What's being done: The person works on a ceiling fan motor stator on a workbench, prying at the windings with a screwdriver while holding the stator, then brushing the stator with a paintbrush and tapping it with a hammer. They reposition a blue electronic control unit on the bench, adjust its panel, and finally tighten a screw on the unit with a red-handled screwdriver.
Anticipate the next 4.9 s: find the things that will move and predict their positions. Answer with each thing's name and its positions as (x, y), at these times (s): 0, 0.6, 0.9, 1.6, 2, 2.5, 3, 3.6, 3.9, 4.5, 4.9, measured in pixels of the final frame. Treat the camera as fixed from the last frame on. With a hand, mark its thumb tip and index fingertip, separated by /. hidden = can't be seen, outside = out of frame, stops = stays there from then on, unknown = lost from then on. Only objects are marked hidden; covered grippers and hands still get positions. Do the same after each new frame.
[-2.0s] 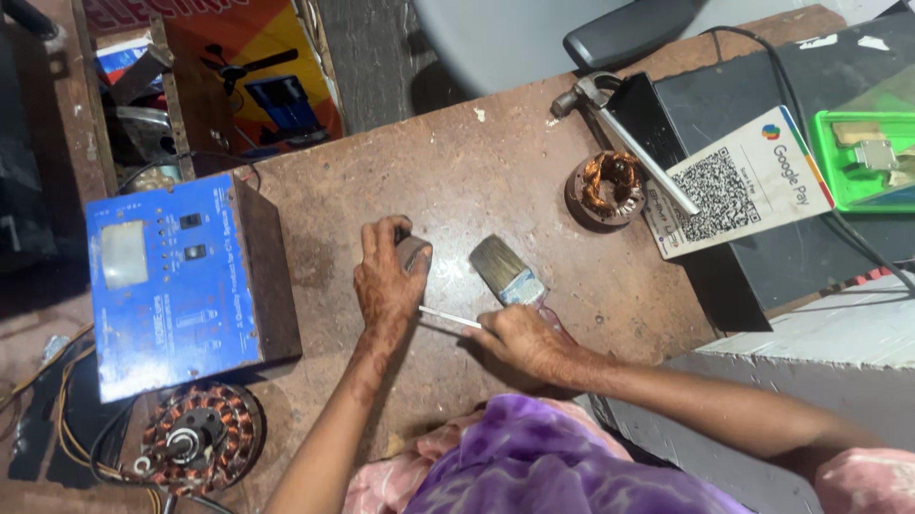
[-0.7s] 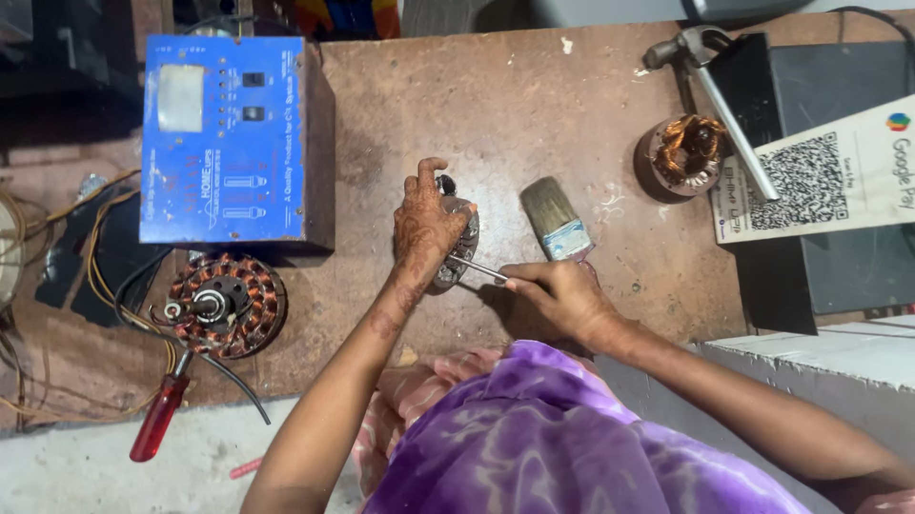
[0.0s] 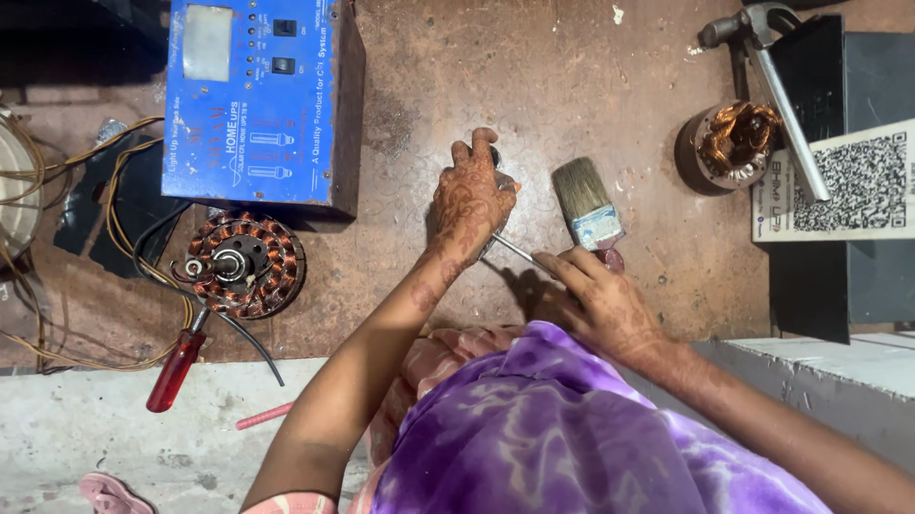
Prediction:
bare stator ring with white slot insulation: (495, 200) (498, 204) (493, 216) (491, 217) (488, 214) (483, 208) (480, 207) (476, 205) (476, 211) (487, 223) (484, 228)
green-handled screwdriver: (532, 258) (550, 287) (561, 268) (548, 288) (518, 242) (542, 264) (511, 225) (526, 272) (551, 246) (526, 211) (452, 225)
left hand: (514, 194)/(491, 137) (521, 189)/(509, 138) (523, 184)/(508, 138) (509, 202)/(499, 150) (515, 186)/(495, 133) (509, 172)/(487, 123) (502, 167)/(476, 123) (503, 170)/(481, 124) (488, 162)/(457, 138) (494, 221)/(504, 212) (449, 227)/(470, 209)
right hand: (545, 299)/(537, 252) (546, 273)/(521, 273) (548, 281)/(544, 245) (537, 280)/(528, 274) (547, 284)/(521, 240) (528, 256)/(508, 242) (535, 243)/(515, 225) (533, 248)/(502, 233) (558, 249)/(558, 210) (545, 229)/(557, 179) (737, 106)/(759, 86)

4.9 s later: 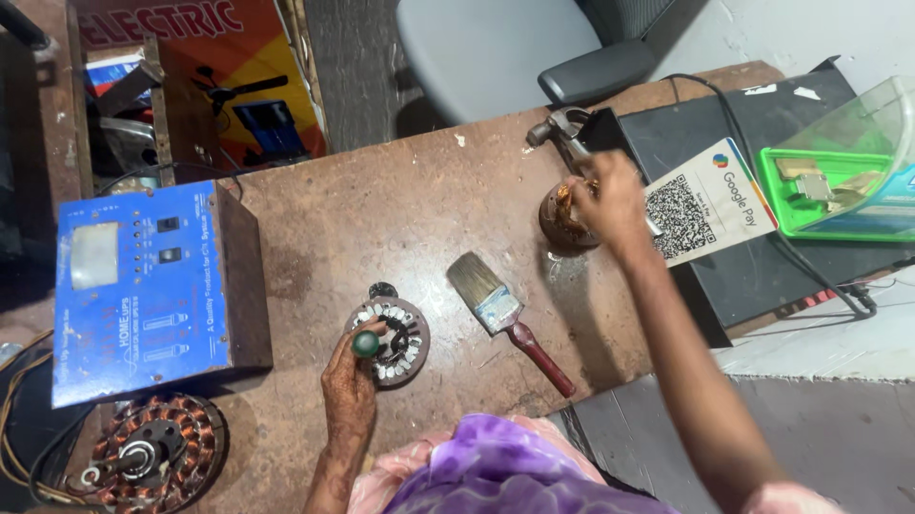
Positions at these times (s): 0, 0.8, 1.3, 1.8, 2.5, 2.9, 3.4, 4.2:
green-handled screwdriver: (366, 344) (362, 349) (370, 320) (373, 312) (365, 329) (375, 312) (370, 315) (378, 312)
steel claw hammer: (589, 166) (598, 151) (470, 239) (476, 215) (459, 295) (675, 234) (478, 295) (526, 227)
right hand: (568, 182)/(578, 165) (574, 149)/(575, 138) (468, 265)/(466, 222) (480, 252)/(477, 227) (458, 312)/(439, 279) (713, 193)/(700, 202) (470, 301)/(449, 269) (520, 268)/(521, 260)

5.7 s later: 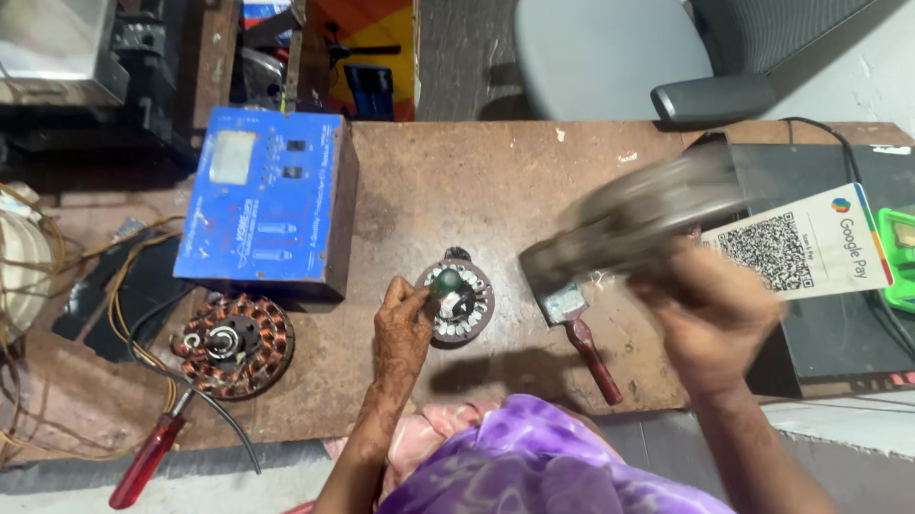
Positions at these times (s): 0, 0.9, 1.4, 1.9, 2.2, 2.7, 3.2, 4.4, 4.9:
green-handled screwdriver: (446, 283) (441, 283) (440, 280) (443, 281) (444, 281) (441, 286) (437, 293) (481, 283) (530, 290)
steel claw hammer: (665, 243) (552, 269) (565, 276) (560, 251) (672, 216) (589, 244) (611, 265) (590, 237) (590, 237)
left hand: (437, 303)/(434, 290) (427, 308)/(433, 289) (431, 300)/(431, 286) (437, 297)/(432, 285) (432, 303)/(432, 288) (434, 304)/(432, 292) (445, 307)/(432, 286) (462, 300)/(465, 281) (454, 300)/(437, 292)
right hand: (630, 271)/(641, 247) (550, 290)/(547, 257) (555, 269)/(540, 240) (555, 262)/(551, 229) (649, 249)/(660, 216) (575, 253)/(573, 240) (596, 242)/(596, 231) (485, 318)/(493, 267) (537, 291)/(530, 266)

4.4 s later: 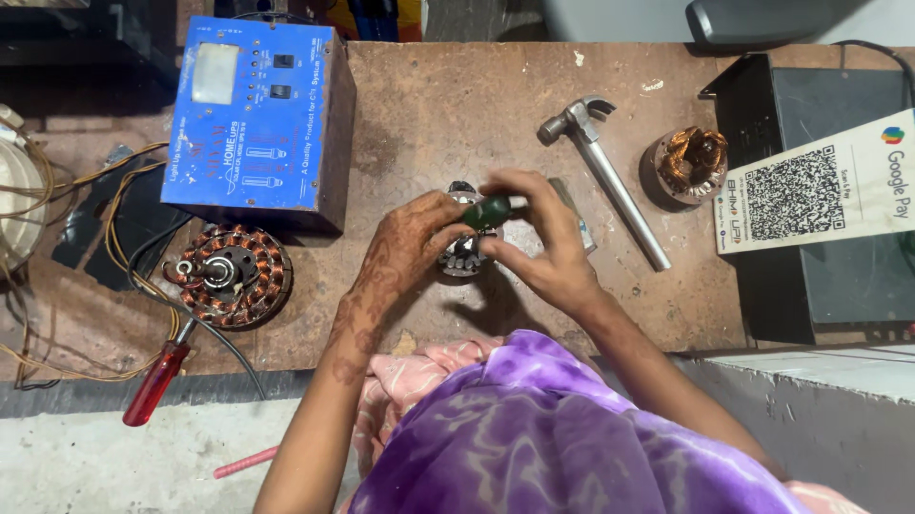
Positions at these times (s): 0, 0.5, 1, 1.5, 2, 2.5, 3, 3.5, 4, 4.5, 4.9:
bare stator ring with white slot insulation: (460, 246) (475, 233) (451, 262) (464, 232) (511, 250) (647, 179) (698, 174) (708, 149) stops
green-handled screwdriver: (483, 214) (536, 224) (526, 283) (551, 299) (589, 213) (701, 127) (717, 135) (648, 153) (563, 223) (536, 129) (554, 171)
blue UPS control unit: (259, 120) (259, 120) (259, 120) (259, 120) (259, 120) (259, 120) (259, 120) (259, 120) (279, 120) (438, 141) (443, 171)
paintbrush with red handle: (580, 237) (580, 237) (580, 237) (580, 237) (580, 237) (580, 237) (580, 237) (580, 237) (594, 227) (520, 194) (520, 194)
left hand: (463, 233)/(467, 214) (457, 237)/(440, 230) (467, 269)/(433, 233) (469, 240)/(445, 204) (505, 224)/(502, 206) (648, 141)/(640, 130) (692, 176)/(692, 122) (481, 79)/(468, 32) (306, 114)/(187, 91) (481, 259)/(437, 175) (426, 138)/(382, 96)
right hand: (486, 250)/(496, 196) (544, 225)/(537, 198) (537, 292)/(537, 283) (563, 288)/(577, 321) (544, 257)/(569, 219) (674, 166)/(697, 132) (702, 164)/(726, 131) (630, 171)/(648, 138) (573, 245)/(574, 219) (531, 151)/(542, 130) (545, 182)/(554, 175)

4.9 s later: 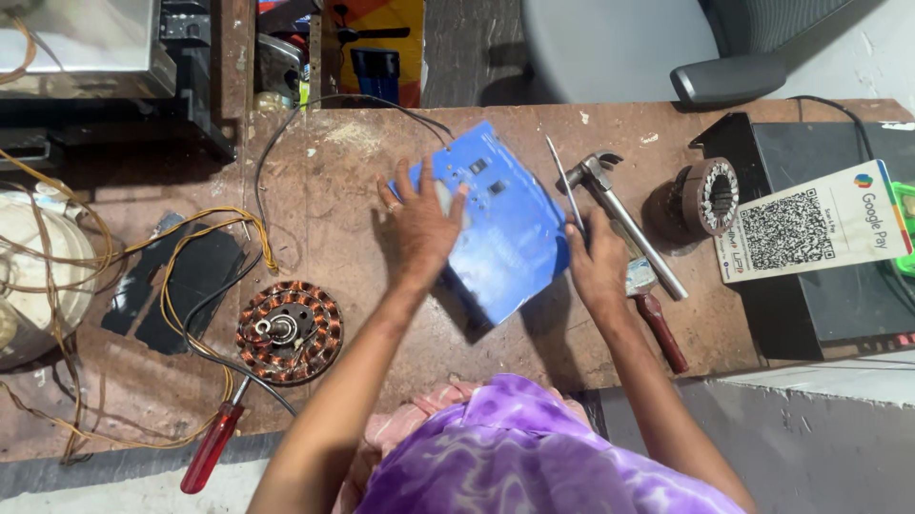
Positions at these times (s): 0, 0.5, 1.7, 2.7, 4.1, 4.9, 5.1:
green-handled screwdriver: (578, 218) (601, 244) (649, 258) (666, 249) stops
blue UPS control unit: (483, 224) (485, 245) (486, 239) stops
red-handled screwdriver: (220, 431) (220, 431) (220, 431) (220, 431) (211, 427) (115, 420) (286, 328)
left hand: (463, 195)/(420, 159) (476, 210)/(444, 158) (471, 195)/(447, 155) (560, 289)/(567, 268) (212, 437)/(204, 419) (135, 449)/(103, 418) (286, 356)/(297, 322)
right hand: (571, 229)/(578, 222) (600, 270)/(602, 238) (647, 251)/(676, 234) (671, 259)/(672, 229) (584, 238)/(579, 228) (615, 276)/(614, 267) (607, 298)/(619, 269)

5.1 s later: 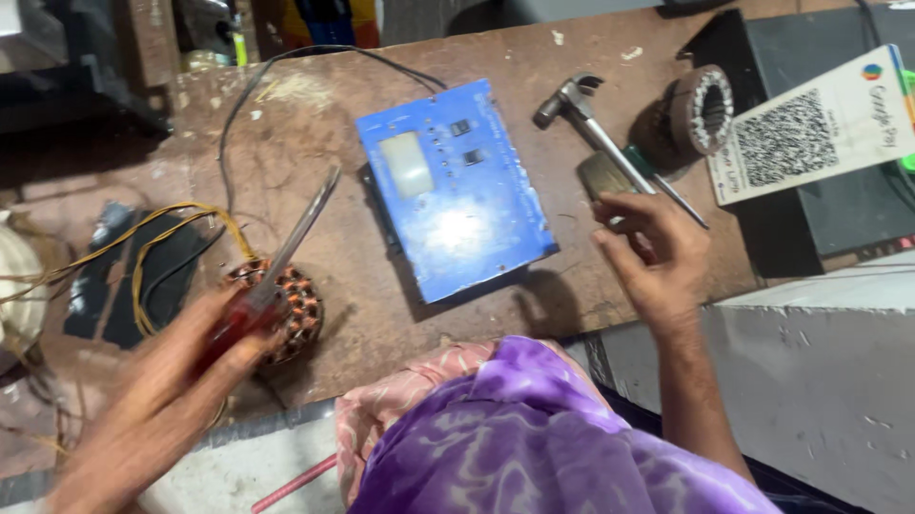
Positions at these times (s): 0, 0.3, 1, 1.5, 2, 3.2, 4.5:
red-handled screwdriver: (250, 311) (519, 169) (665, 198) (651, 182) (632, 173) (648, 162) (624, 168)
left hand: (256, 341)/(265, 303) (504, 167)/(540, 156) (545, 233)/(551, 201) (537, 232)/(554, 214) (525, 226)/(548, 212) (565, 223)/(548, 204) (573, 216)/(549, 211)
right hand: (594, 235)/(605, 202) (540, 259)/(540, 245) (687, 176)/(721, 166) (647, 156)/(672, 149) (608, 144)/(632, 137) (593, 135)/(593, 81) (582, 145)/(595, 115)

